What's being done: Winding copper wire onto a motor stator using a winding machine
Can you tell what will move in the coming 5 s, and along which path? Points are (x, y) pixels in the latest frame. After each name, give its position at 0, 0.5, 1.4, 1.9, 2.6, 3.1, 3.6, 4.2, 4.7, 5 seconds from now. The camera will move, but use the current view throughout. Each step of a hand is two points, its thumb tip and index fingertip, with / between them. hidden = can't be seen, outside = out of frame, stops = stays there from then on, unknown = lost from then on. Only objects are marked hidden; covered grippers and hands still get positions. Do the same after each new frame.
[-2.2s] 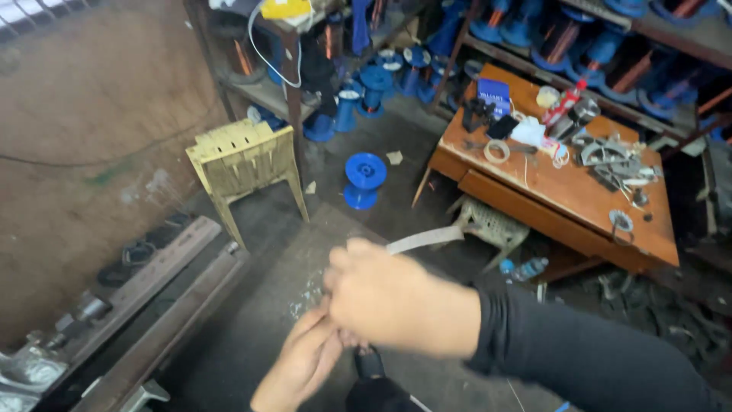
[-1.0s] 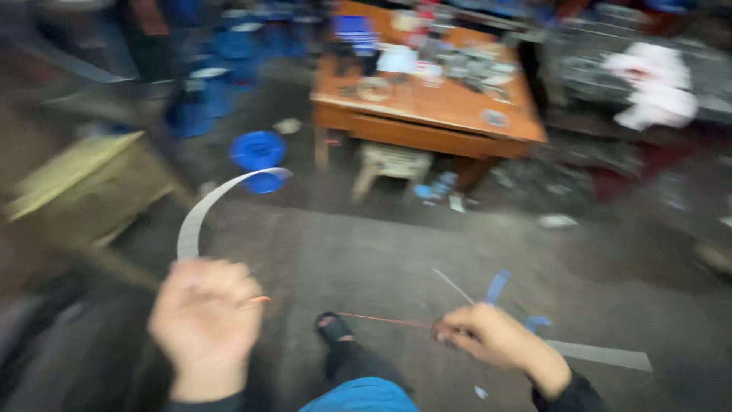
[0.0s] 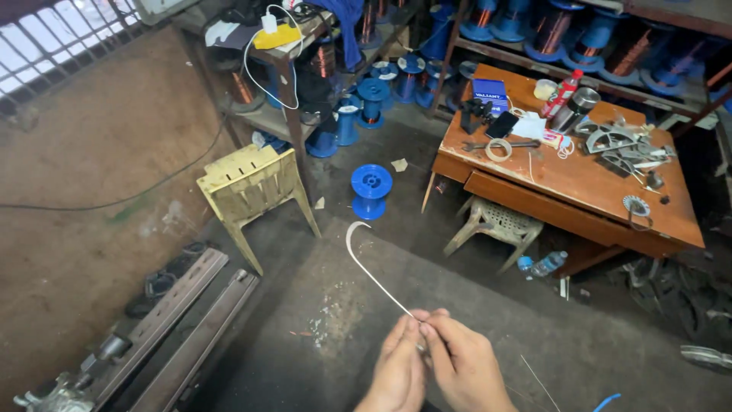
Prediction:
white insulating sleeve: (372, 278) (380, 324) (296, 400) outside outside outside outside outside outside outside
thin copper wire: (421, 324) (436, 370) (274, 278) (69, 362) (87, 376) (112, 343) (118, 337) (106, 357) (108, 351) (113, 348)
left hand: (414, 321)/(424, 319) (336, 245)/(359, 250) (252, 332)/(264, 369) outside outside outside/(39, 398) outside/(66, 399) outside/(68, 388) outside/(80, 389) outside/(78, 386)
right hand: (428, 332)/(418, 326) (443, 379)/(438, 379) (312, 263)/(300, 220) (72, 329)/(86, 328) (42, 223)/(47, 220) (205, 248)/(205, 256) (211, 317)/(207, 315) (184, 366)/(169, 363) (170, 368)/(176, 367) (233, 365)/(226, 373)

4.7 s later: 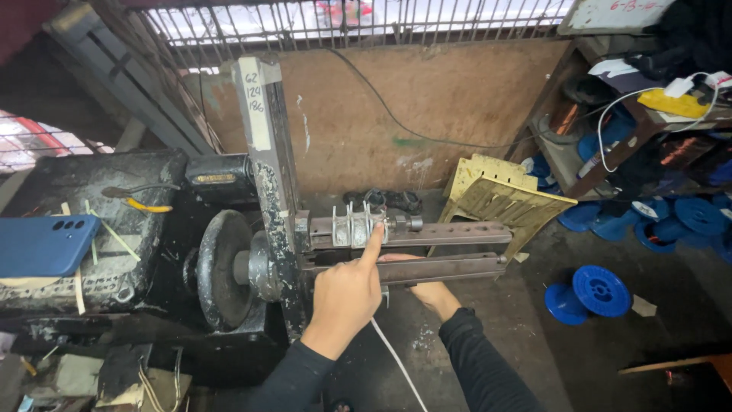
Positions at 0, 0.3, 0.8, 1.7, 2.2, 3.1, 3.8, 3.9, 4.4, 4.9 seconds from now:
white insulating sleeve: (395, 355) (404, 355) (410, 359) (398, 385) (408, 374) stops
thin copper wire: (385, 220) (387, 220) (385, 222) (385, 268) (384, 288) (386, 293) (385, 287) (385, 288) (377, 267) (377, 262)
left hand: (368, 270)/(381, 228) (373, 258)/(382, 226) (369, 245)/(377, 230) (369, 303)/(374, 251) (386, 240)/(367, 238) (371, 251)/(381, 221) (379, 249)/(381, 218) (375, 255)/(379, 218) (376, 279)/(374, 266) (381, 281)/(381, 282)
right hand: (384, 260)/(383, 262) (407, 298)/(397, 298) (402, 335)/(400, 337) (395, 294)/(412, 300) (391, 307)/(383, 301) (397, 332)/(392, 323) (396, 316)/(390, 306) (395, 311)/(390, 301) (395, 300)/(390, 292) (396, 299)/(391, 292)

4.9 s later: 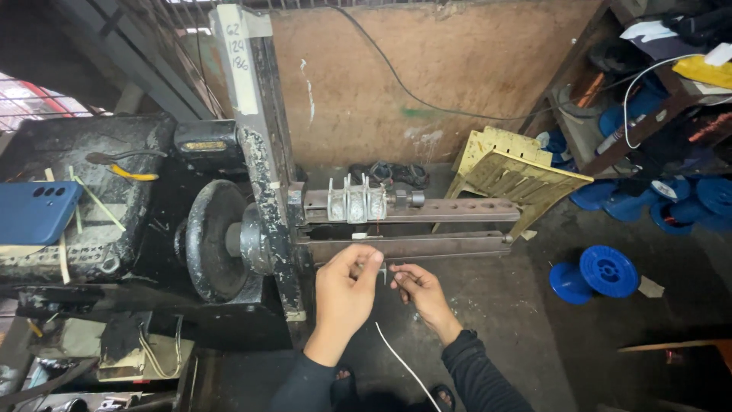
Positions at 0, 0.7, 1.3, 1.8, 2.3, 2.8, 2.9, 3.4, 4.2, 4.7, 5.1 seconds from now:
thin copper wire: (379, 238) (386, 250) (387, 256) (386, 247) (390, 241) (372, 245) (372, 243) (400, 224) (415, 204) stops
left hand: (380, 259)/(381, 260) (383, 209)/(387, 191) (382, 212)/(384, 193) (386, 220)/(384, 192) (389, 214)/(385, 194) (389, 215)/(386, 194) (388, 214)/(386, 194) (378, 211)/(386, 189) (381, 205)/(386, 193) (407, 207)/(407, 192) (410, 209)/(411, 191)
right hand: (397, 276)/(393, 268) (397, 280)/(390, 273) (395, 303)/(389, 299) (500, 221)/(493, 210) (480, 260)/(476, 257) (427, 173)/(423, 181) (427, 163)/(421, 174) (447, 262)/(438, 258) (420, 176)/(411, 177) (430, 192)/(423, 195) (432, 209)/(438, 210)

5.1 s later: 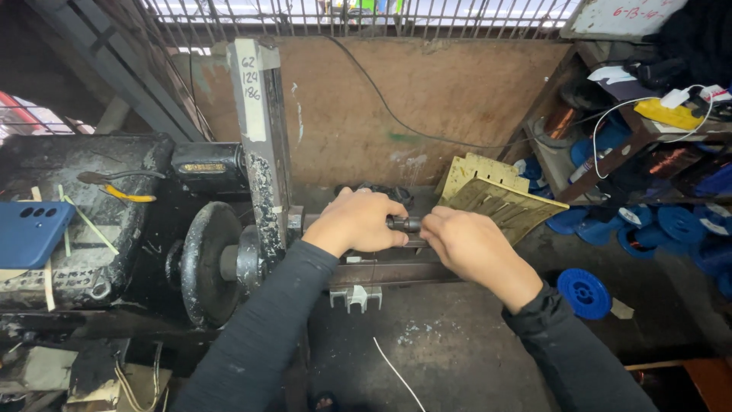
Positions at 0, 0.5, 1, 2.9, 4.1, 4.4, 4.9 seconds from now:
thin copper wire: (409, 227) (407, 217) (406, 221) (386, 258) (377, 254) (380, 281) (383, 299)
metal winding arm with grooved coil formers: (372, 254) (372, 254) (372, 254) hidden (348, 250) (351, 248) (358, 248)
left hand: (408, 237)/(407, 219) (403, 233)/(403, 215) (396, 225)/(406, 213) unknown
right hand: (427, 236)/(432, 237) (414, 202)/(410, 207) (420, 215)/(412, 221) (379, 274)/(372, 272) (372, 267)/(362, 271) (385, 297)/(374, 296) (376, 335)/(367, 336)

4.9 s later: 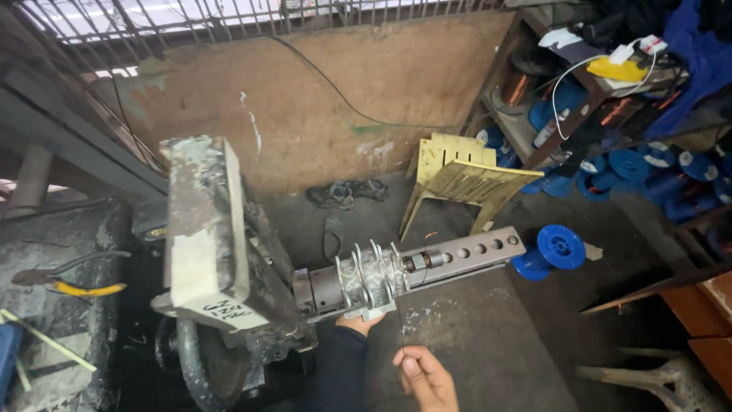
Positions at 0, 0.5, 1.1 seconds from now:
thin copper wire: (403, 320) (401, 347) (414, 310)
left hand: (362, 267)/(379, 258) (362, 299)/(376, 291) (433, 342)/(446, 339)
right hand: (405, 362)/(395, 363) (409, 388)/(397, 390) outside

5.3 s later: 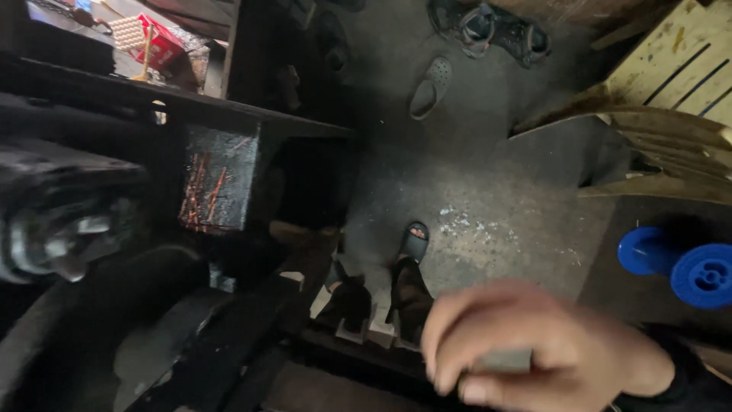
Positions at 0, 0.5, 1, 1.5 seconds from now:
right hand: (459, 385)/(436, 390) (434, 392)/(426, 406) outside outside

